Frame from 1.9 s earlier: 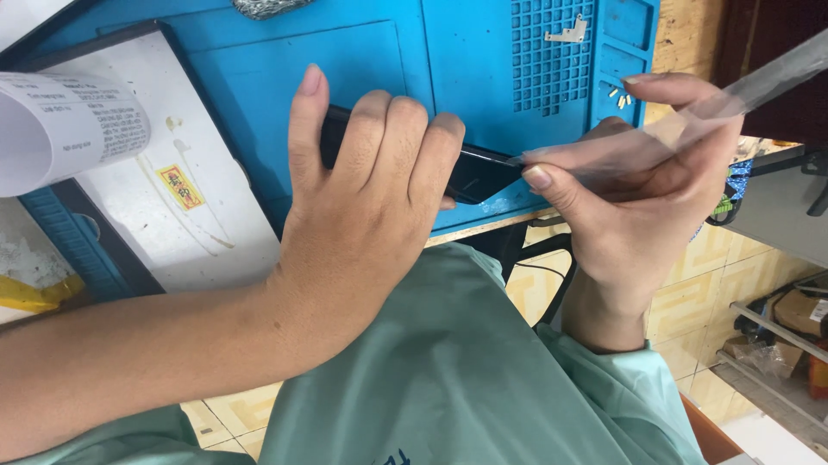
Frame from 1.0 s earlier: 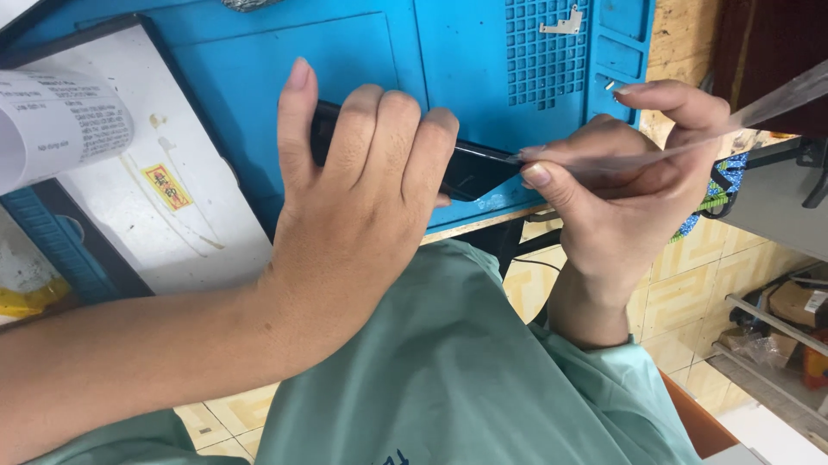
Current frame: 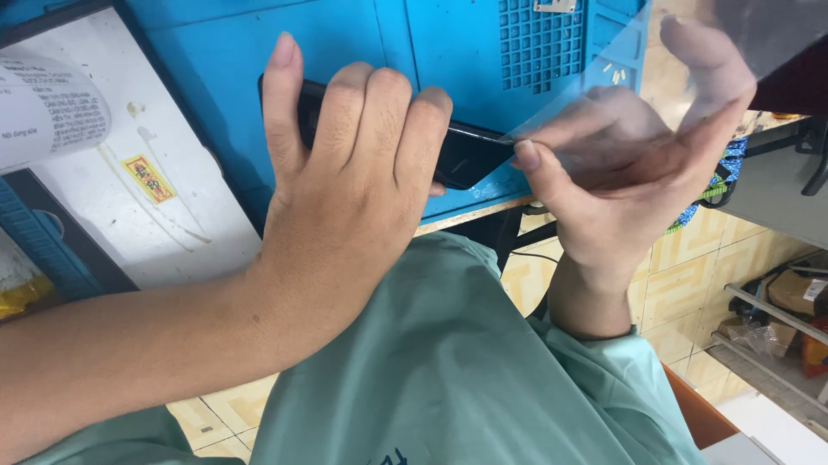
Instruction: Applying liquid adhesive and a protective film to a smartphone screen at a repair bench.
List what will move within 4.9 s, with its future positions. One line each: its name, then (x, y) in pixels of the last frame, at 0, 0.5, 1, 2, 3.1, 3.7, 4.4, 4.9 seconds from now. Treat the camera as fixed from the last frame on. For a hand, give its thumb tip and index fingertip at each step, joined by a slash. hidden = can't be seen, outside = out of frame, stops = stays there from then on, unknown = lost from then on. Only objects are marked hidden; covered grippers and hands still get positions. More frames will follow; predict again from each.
black smartphone: (386, 132) (383, 133) (390, 136) (460, 162) (445, 158) (432, 151) stops
clear plastic film sheet: (679, 71) (657, 71) (669, 59) (573, 84) (608, 113) (593, 98) (559, 78) (563, 82)
left hand: (402, 115)/(412, 110) (412, 116)/(413, 109) (447, 174)/(412, 110) (506, 149)/(503, 151) (498, 151)/(487, 158) (485, 147)/(482, 152) stops
right hand: (520, 126)/(684, 50) (513, 133)/(665, 54) (517, 141)/(645, 53) (510, 166)/(627, 94) (506, 174)/(648, 132) (513, 166)/(649, 116) (505, 171)/(629, 96) (511, 167)/(630, 108)

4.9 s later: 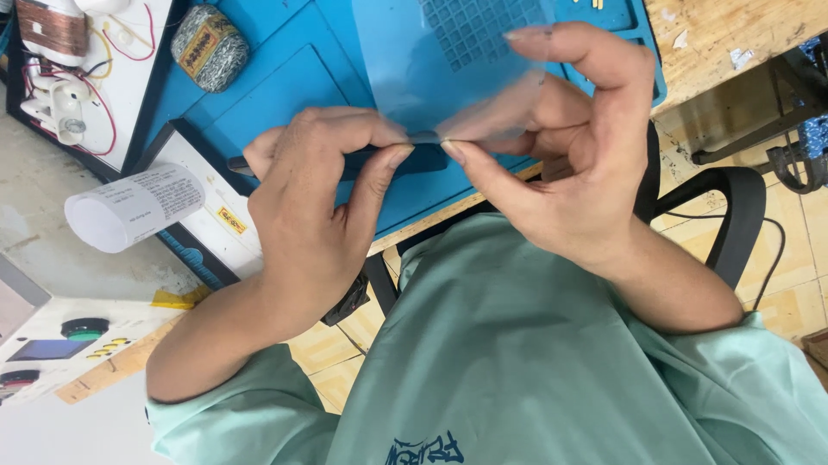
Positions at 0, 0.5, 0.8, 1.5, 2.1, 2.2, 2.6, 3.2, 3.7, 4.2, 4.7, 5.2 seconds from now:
clear plastic film sheet: (453, 54) (481, 60) (495, 59) (517, 80) (527, 80) (527, 76) (516, 70) (485, 61) (551, 74) (556, 97) (597, 103) (637, 141)
right hand: (447, 150)/(535, 52) (452, 152)/(544, 71) (451, 153)/(547, 70) (446, 139)/(561, 68) (442, 145)/(559, 64) (441, 149)/(558, 62) (438, 147)/(561, 65) (434, 140)/(537, 55) (441, 143)/(539, 61) (444, 149)/(548, 69) (448, 135)/(589, 59) (447, 137)/(571, 75)

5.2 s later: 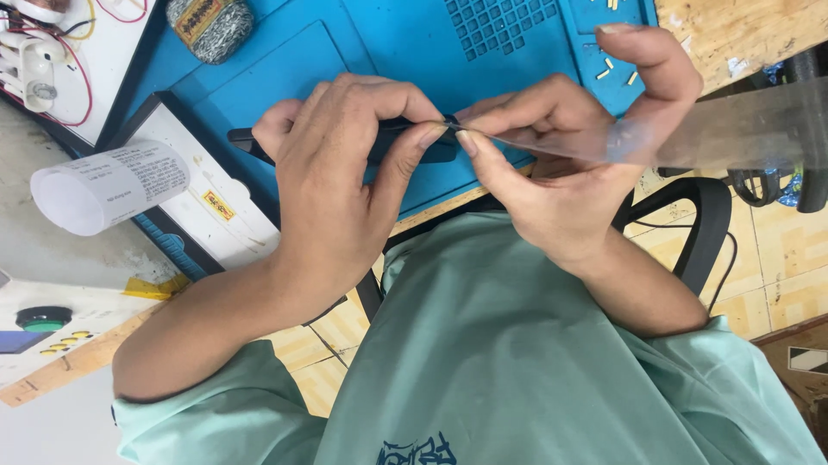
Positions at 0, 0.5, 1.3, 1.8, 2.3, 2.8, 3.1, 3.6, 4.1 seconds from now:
black smartphone: (347, 142) (345, 144) (341, 144) (336, 154) (321, 160) (340, 145) (336, 139) (343, 128) (312, 139)
clear plastic film sheet: (653, 133) (652, 127) (623, 191) (560, 63) (574, 37) (602, 82) (510, 119) outside (355, 6)
left hand: (430, 120)/(429, 122) (427, 120)/(428, 124) (406, 127)/(417, 132) (404, 137)/(408, 140) (413, 160)/(381, 159) (353, 138)/(367, 132) (348, 132)/(368, 128) (381, 173)/(286, 80) (303, 166)/(278, 105)
right hand: (459, 124)/(597, 64) (462, 121)/(604, 70) (457, 130)/(590, 46) (445, 135)/(477, 99) (437, 127)/(450, 115) (436, 125)/(444, 125) (421, 129)/(429, 116) (411, 111)/(420, 103) (359, 103)/(374, 105)

